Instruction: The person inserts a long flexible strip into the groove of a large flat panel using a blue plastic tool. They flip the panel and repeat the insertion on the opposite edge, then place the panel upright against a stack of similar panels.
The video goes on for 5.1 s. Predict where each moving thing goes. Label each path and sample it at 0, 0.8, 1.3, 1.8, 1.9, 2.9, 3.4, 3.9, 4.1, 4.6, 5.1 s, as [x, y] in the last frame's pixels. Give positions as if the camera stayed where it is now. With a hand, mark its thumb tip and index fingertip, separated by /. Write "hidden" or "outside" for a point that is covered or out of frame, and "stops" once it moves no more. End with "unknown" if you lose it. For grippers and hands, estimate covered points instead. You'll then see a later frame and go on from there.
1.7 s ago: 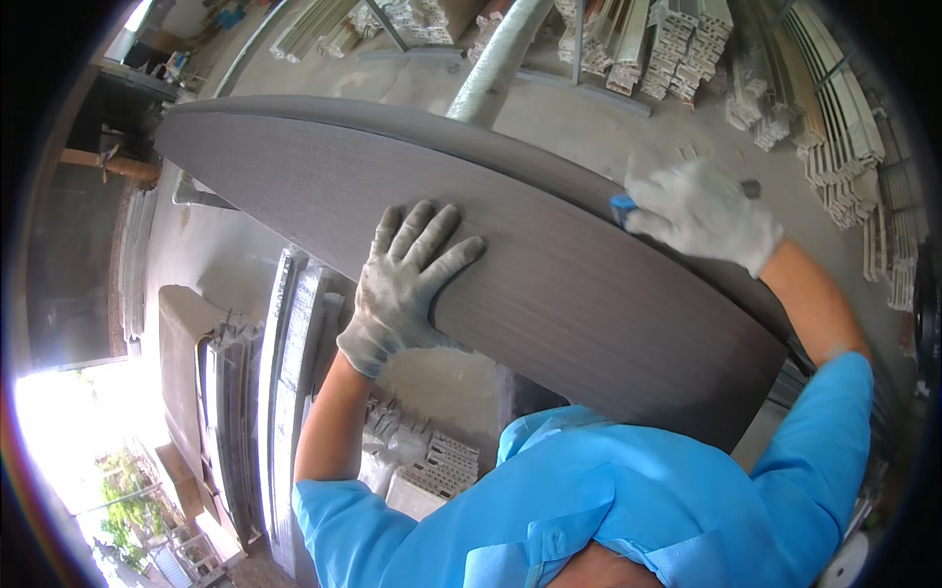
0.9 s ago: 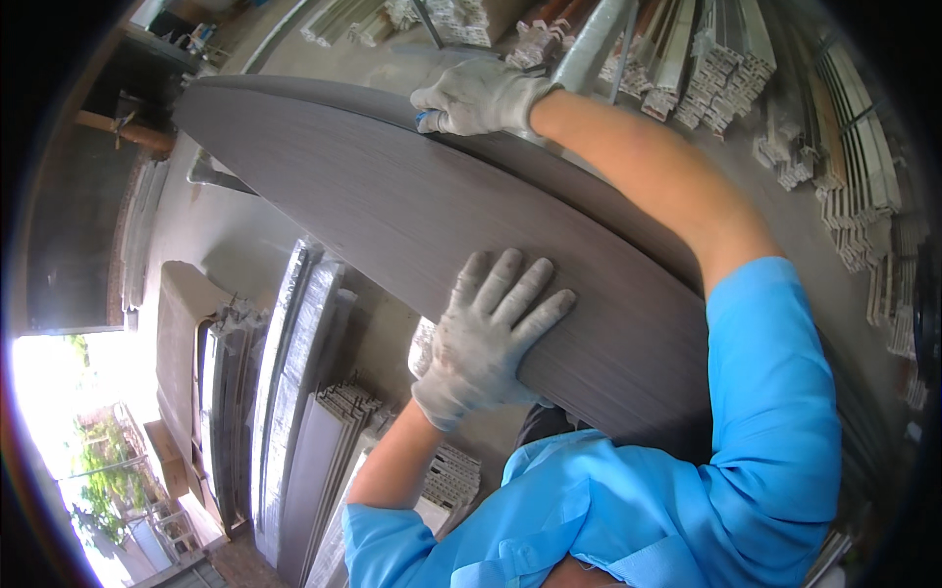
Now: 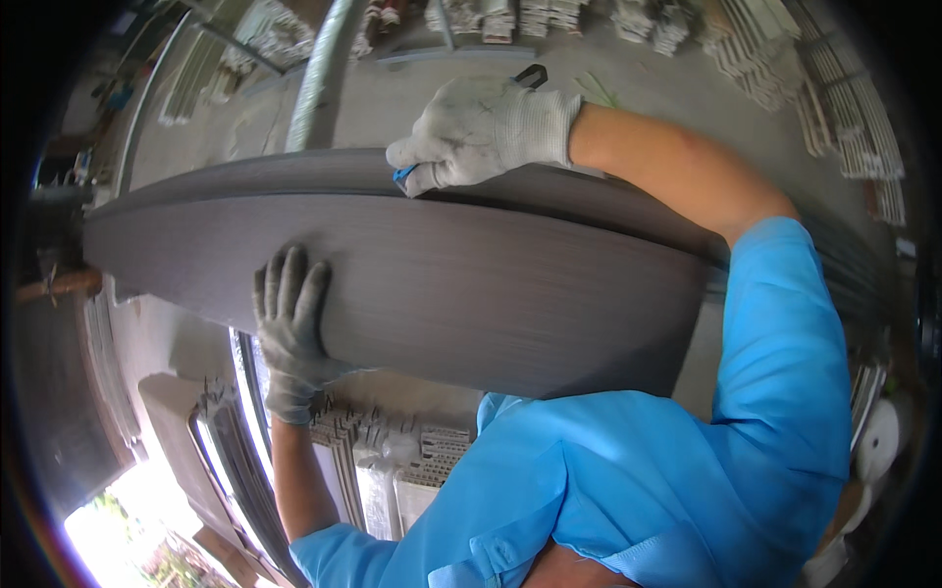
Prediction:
blue utility knife: [403, 175] [726, 220] [741, 272] [726, 232] [754, 187] [401, 541] [439, 509] hidden hidden hidden hidden
long gray wood-grain panel: [383, 272] [385, 260] [398, 278] [414, 221] [417, 215] [169, 290] [169, 290] [169, 290] [176, 240] [175, 224] [140, 246]
left hand: [381, 345]/[323, 259] [471, 368]/[424, 273] [657, 368]/[640, 246] [686, 280]/[690, 231] [709, 285]/[706, 229] [425, 475]/[429, 473] [455, 485]/[468, 477] [311, 412]/[305, 408] [217, 344]/[223, 334] [134, 263]/[153, 253] [113, 264]/[129, 244]
right hand: [411, 191]/[434, 166] [702, 229]/[704, 203] [693, 268]/[705, 238] [708, 242]/[707, 211] [747, 215]/[746, 179] [344, 435]/[324, 430] [314, 403]/[304, 395] [216, 250]/[208, 226] [224, 180]/[220, 145] [210, 162]/[224, 142] [198, 160]/[222, 141]

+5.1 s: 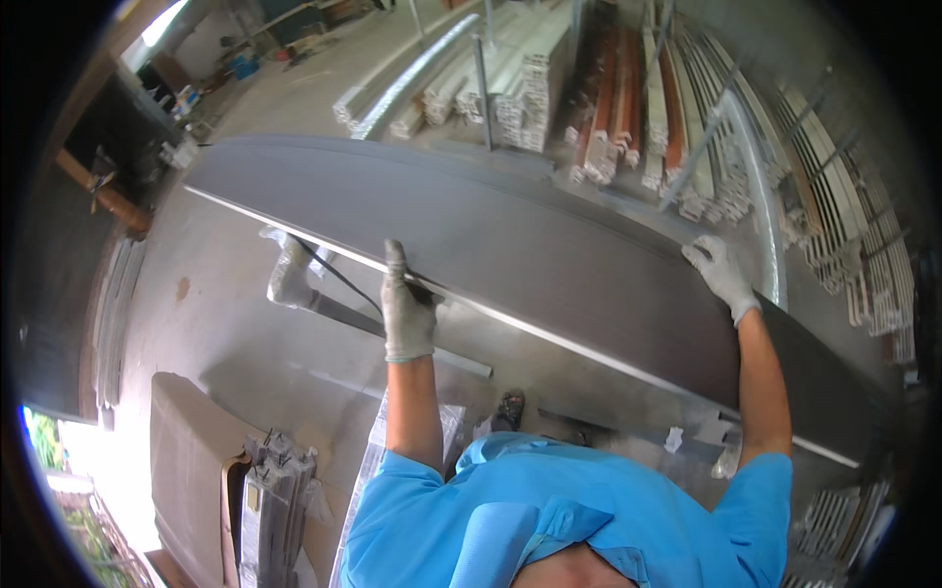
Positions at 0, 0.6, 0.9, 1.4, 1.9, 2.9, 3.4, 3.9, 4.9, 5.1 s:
long gray wood-grain panel: [545, 272] [506, 306] [499, 331] [482, 333] [424, 298] [610, 402] [635, 405] [641, 416] [558, 370] [590, 384]
left hand: [391, 243]/[418, 234] [385, 297]/[404, 287] [376, 321]/[397, 309] [376, 328]/[397, 317] [386, 323]/[406, 310] [295, 269]/[301, 258] [324, 279]/[309, 264] [361, 256]/[365, 244] [394, 267]/[385, 268] [513, 203]/[501, 185]
right hand: [686, 248]/[697, 246] [682, 292]/[693, 291] [683, 328]/[692, 327] [631, 285]/[636, 283] [393, 207]/[393, 217] [730, 499]/[717, 481] [768, 518]/[768, 513] [760, 550]/[760, 542] [726, 547]/[722, 532] [717, 546]/[715, 528]

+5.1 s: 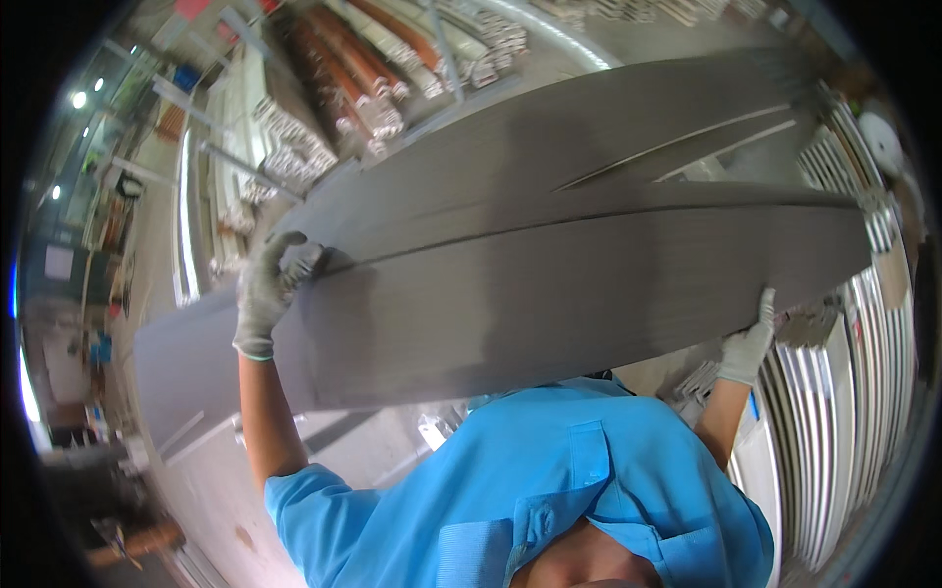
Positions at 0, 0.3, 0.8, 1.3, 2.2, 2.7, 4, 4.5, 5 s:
long gray wood-grain panel: [515, 301] [530, 289] [636, 285] [738, 398] [706, 515] [696, 550] [669, 560] [667, 558] [642, 532]
left hand: [315, 245]/[300, 240] [331, 260]/[314, 262] [323, 231]/[307, 233] [486, 239]/[460, 213] [689, 338]/[657, 309] [727, 457]/[717, 422] [697, 522]/[683, 501] [692, 521]/[681, 506] [659, 491]/[649, 478]
right hand: [770, 286]/[753, 274] [712, 302]/[691, 284] [725, 320]/[710, 306] [775, 431]/[758, 401] [706, 552]/[703, 532] [683, 584]/[684, 571] outside/[660, 582] outside/[660, 580] [624, 561]/[617, 547]

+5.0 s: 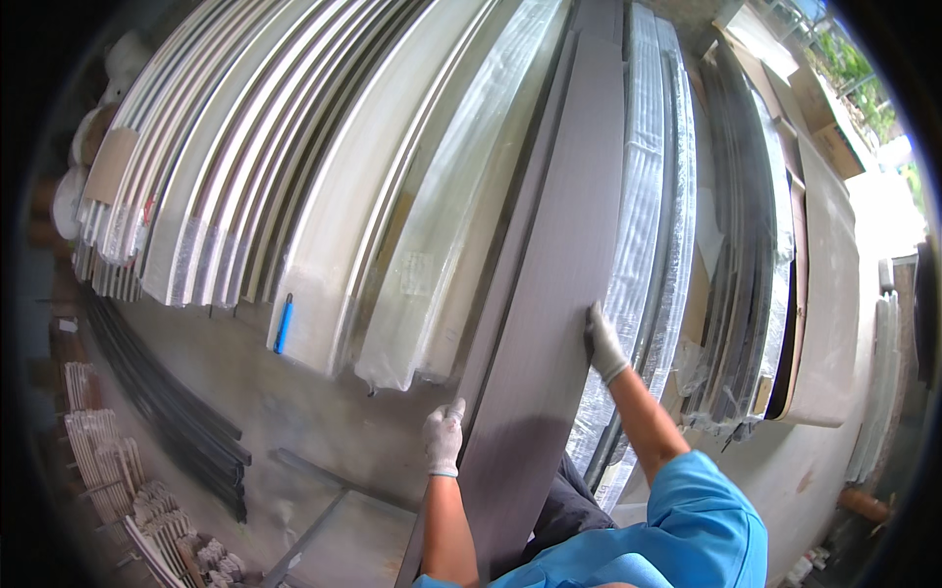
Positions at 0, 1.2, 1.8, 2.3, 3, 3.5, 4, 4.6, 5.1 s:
long gray wood-grain panel: [537, 323] [436, 440] [444, 470] [471, 403] [477, 353] [503, 339] [516, 324] [445, 422] [445, 422]
left hand: [460, 398]/[458, 413] [388, 518]/[388, 526] [401, 580]/[417, 562] [420, 547]/[436, 531] [450, 475]/[460, 471] [486, 435]/[479, 432] [480, 393]/[495, 395] [409, 537]/[402, 532] outside
right hand: [597, 298]/[584, 304] [556, 393]/[560, 399] [542, 423]/[545, 432] [561, 346]/[588, 349] [483, 311]/[493, 297] [546, 312]/[554, 286] [569, 346]/[579, 323] [484, 396]/[485, 388] outside

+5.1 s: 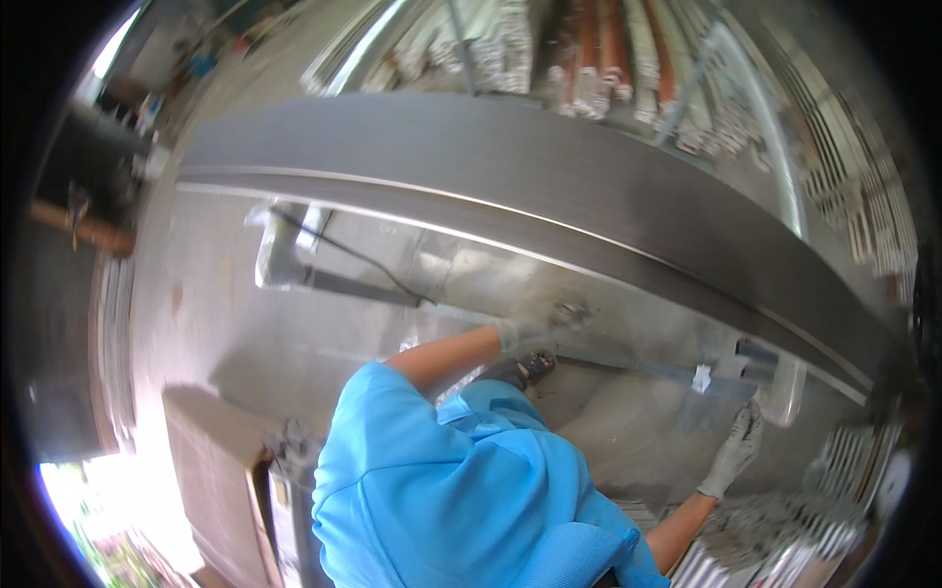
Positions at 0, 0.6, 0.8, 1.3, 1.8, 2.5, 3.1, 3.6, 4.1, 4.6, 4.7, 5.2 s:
blue utility knife: [643, 565] [643, 565] [643, 565] [643, 565] [643, 565] [643, 565] [643, 565] [643, 565] [615, 553] [662, 553] [698, 539] [822, 464]
long black flexible strip: [358, 256] [365, 246] [419, 301] [454, 241] [601, 151] [736, 384] [678, 376] [680, 427] [670, 483] [716, 496] [730, 492] [790, 420]
left hand: [569, 312]/[579, 306] [343, 239]/[356, 240] [344, 262]/[375, 261] [260, 216]/[280, 207] outside [598, 224]/[570, 206] [638, 275]/[642, 269] [686, 448]/[696, 424] [683, 482]/[679, 477] [730, 494]/[727, 488] [745, 489]/[741, 482] [810, 421]/[801, 409]
right hand: [742, 420]/[747, 409] [568, 341]/[564, 295] [500, 356]/[491, 282] [851, 340]/[852, 331] unknown

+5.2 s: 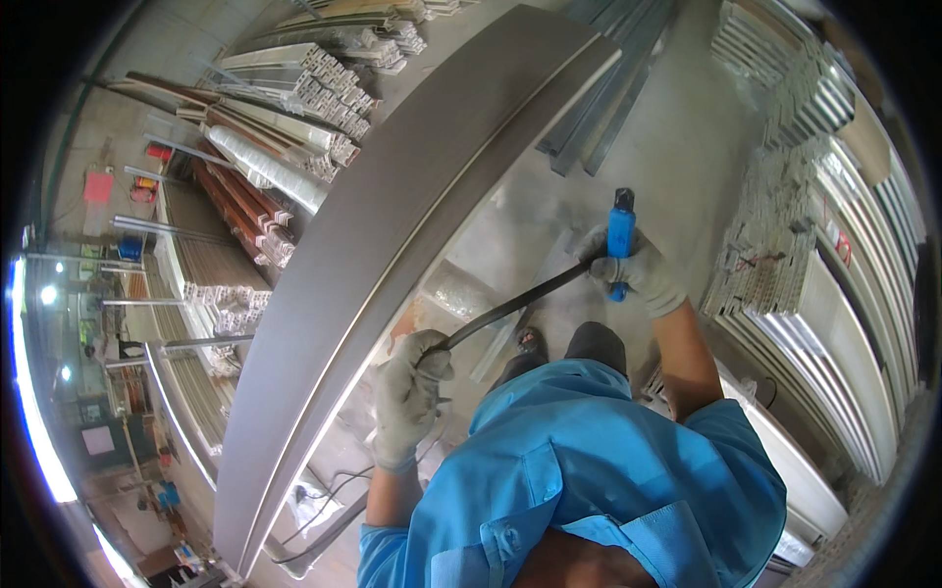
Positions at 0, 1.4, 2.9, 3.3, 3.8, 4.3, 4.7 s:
blue utility knife: [620, 243] [640, 19] [644, 15] [645, 20] [642, 13] [641, 24] [629, 18]
long black flexible strip: [493, 315] [565, 77] [539, 109] [538, 101] [590, 44] [590, 43] [560, 75]
left hand: [443, 350]/[442, 338] [551, 90]/[546, 88] [584, 52]/[579, 42] [591, 51]/[586, 36] [584, 52]/[583, 41] [580, 52]/[579, 43] [549, 92]/[538, 74]
right hand: [592, 261]/[578, 243] [609, 39]/[605, 38] [599, 33]/[596, 33] [598, 33]/[597, 36] [596, 28]/[595, 31] [597, 42]/[601, 59] [586, 43]/[589, 57]

